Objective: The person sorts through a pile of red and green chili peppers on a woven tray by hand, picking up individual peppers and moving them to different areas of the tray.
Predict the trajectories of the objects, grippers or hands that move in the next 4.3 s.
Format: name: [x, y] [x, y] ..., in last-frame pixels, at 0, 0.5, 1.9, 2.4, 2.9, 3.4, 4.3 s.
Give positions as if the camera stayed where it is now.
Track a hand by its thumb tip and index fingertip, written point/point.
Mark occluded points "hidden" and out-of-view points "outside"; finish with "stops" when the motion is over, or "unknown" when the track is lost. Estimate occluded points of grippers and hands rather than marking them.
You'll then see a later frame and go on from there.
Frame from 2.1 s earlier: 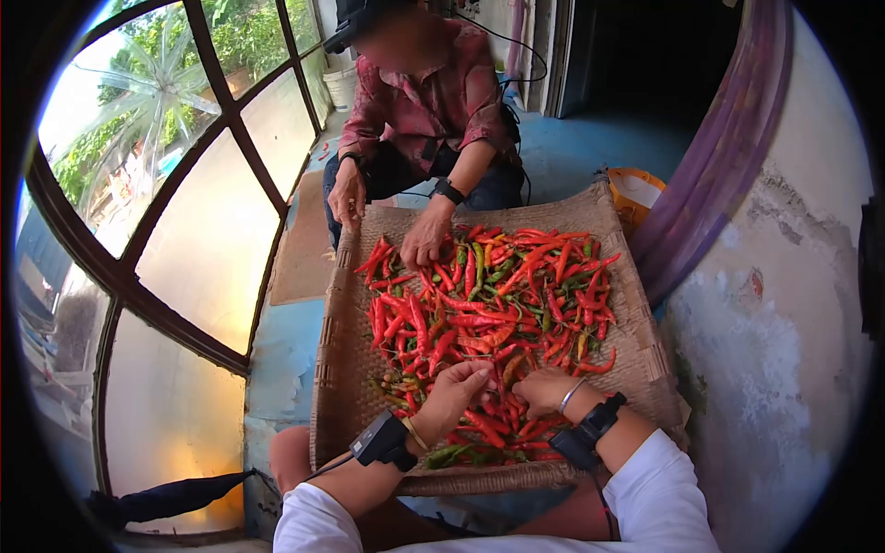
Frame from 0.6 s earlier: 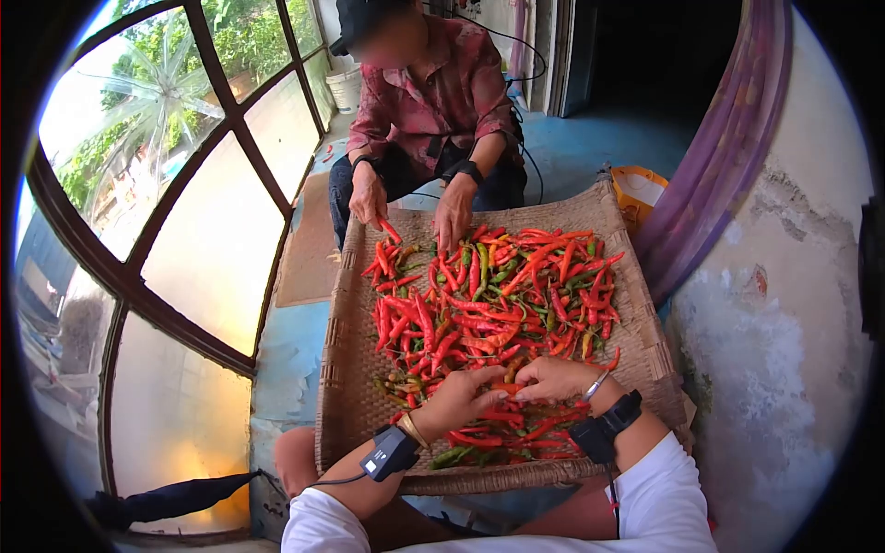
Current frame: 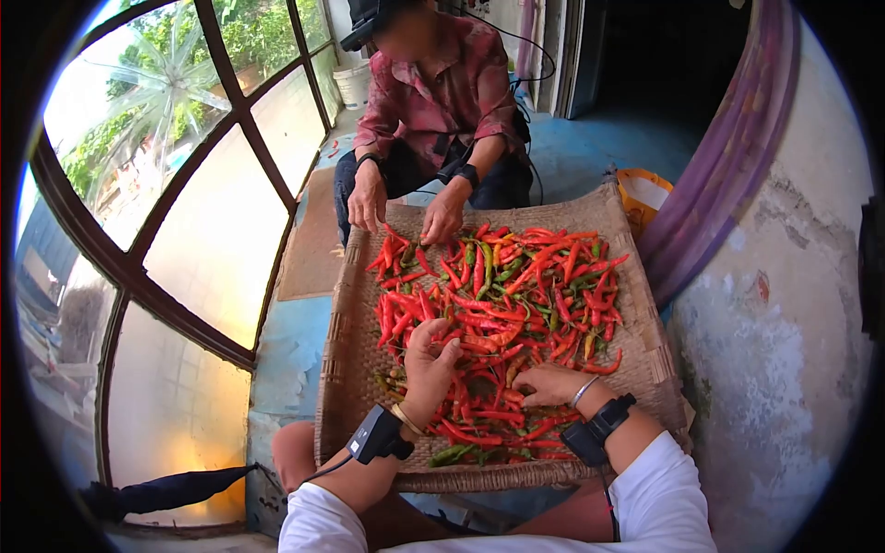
left hand: [452, 337]/[445, 321] [503, 404]/[509, 393] [502, 377]/[505, 368] [483, 358]/[488, 346] [484, 361]/[491, 352] [489, 371]/[495, 361] [488, 364]/[494, 360]
right hand: [524, 402]/[521, 386] [531, 416]/[526, 397] [515, 376]/[505, 365] [523, 363]/[513, 346] [581, 298]/[577, 292] [522, 381]/[515, 365] [525, 390]/[528, 389]

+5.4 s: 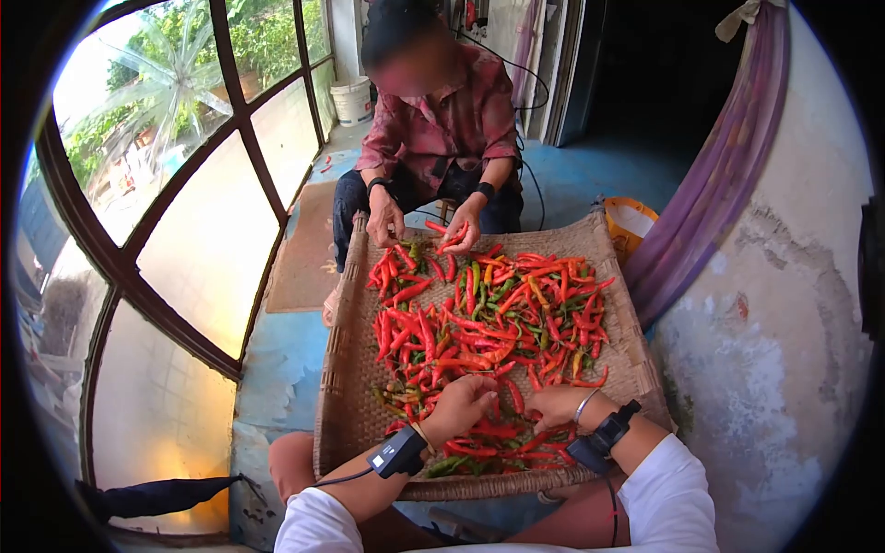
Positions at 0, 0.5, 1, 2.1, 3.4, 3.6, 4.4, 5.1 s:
red chili pepper: hidden hidden hidden hidden hidden hidden [519, 411] [507, 398]
left hand: [494, 395]/[495, 388] [480, 402]/[480, 375] [478, 411]/[477, 383] [507, 414]/[504, 406] [498, 390]/[502, 400] [500, 395]/[504, 403] [512, 410]/[511, 403] [490, 377]/[494, 373]
right hand: [537, 432]/[530, 414] [541, 434]/[543, 420] [536, 427]/[540, 416] [527, 400]/[526, 401] [562, 406]/[555, 401] [561, 412]/[556, 407] [525, 416]/[519, 406] [521, 411]/[522, 411]

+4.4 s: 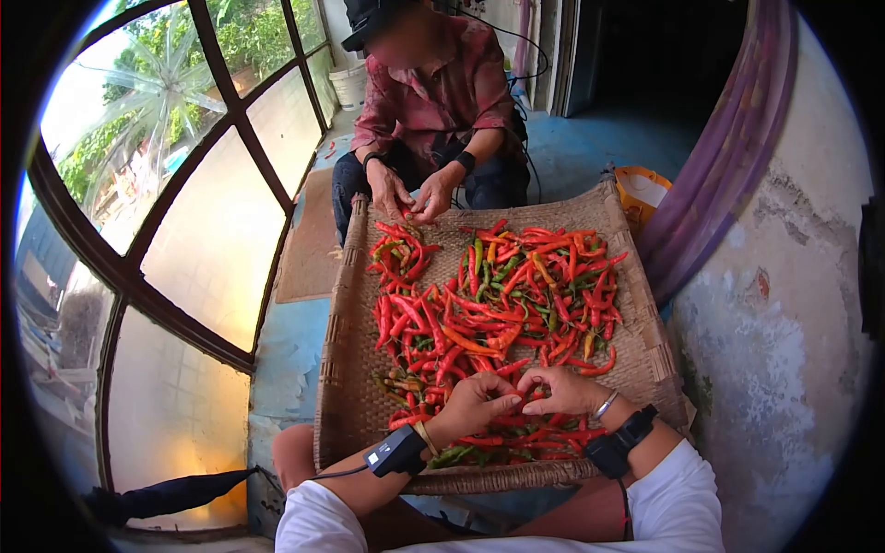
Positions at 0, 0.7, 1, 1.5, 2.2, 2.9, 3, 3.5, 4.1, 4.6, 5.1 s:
red chili pepper: [523, 401] [509, 387] hidden hidden hidden hidden hidden hidden hidden hidden hidden
long red chili pepper: hidden [551, 420] [551, 420] [538, 412] [477, 327] [454, 333] stops
slim orange-red chili pepper: hidden hidden hidden hidden hidden hidden hidden hidden [519, 399] [487, 337] [438, 332]
left hand: [515, 400]/[515, 391] [490, 365]/[495, 360] [432, 333]/[409, 314] [528, 433]/[538, 425] [468, 351]/[477, 358] [509, 391]/[512, 400] [508, 391]/[511, 398] [513, 396]/[517, 393] [520, 408]/[523, 413] [481, 358]/[491, 363] [512, 398]/[519, 398]
right hand: [528, 406]/[522, 395] [524, 401]/[526, 400] [534, 369]/[531, 375] [567, 338]/[553, 349] [556, 365]/[563, 356] [568, 400]/[574, 384] [568, 402]/[573, 386] [549, 394]/[549, 391] [526, 396]/[528, 391] [544, 374]/[546, 364] [555, 418]/[553, 405]

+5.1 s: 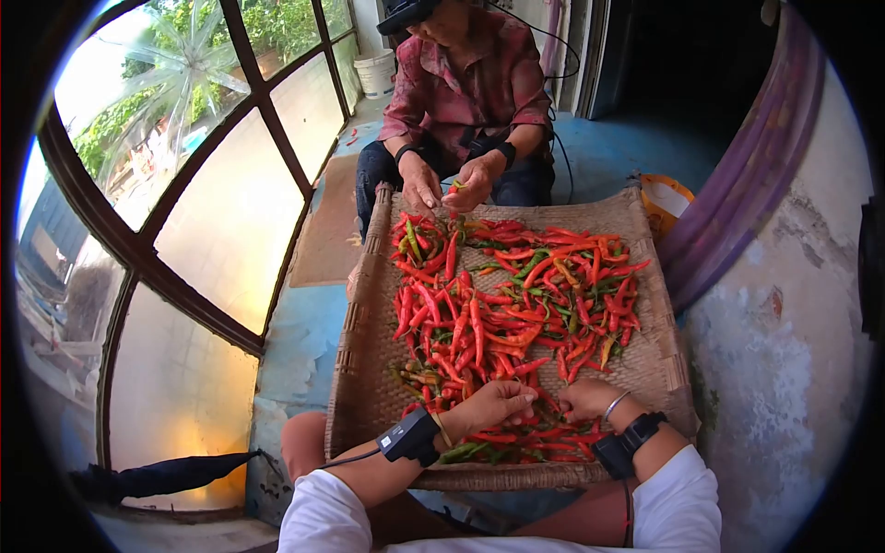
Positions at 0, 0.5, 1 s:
long bright red chili pepper: hidden [541, 402] [565, 364]
right hand: [568, 420]/[567, 407] [543, 404]/[539, 396] [593, 344]/[591, 336]

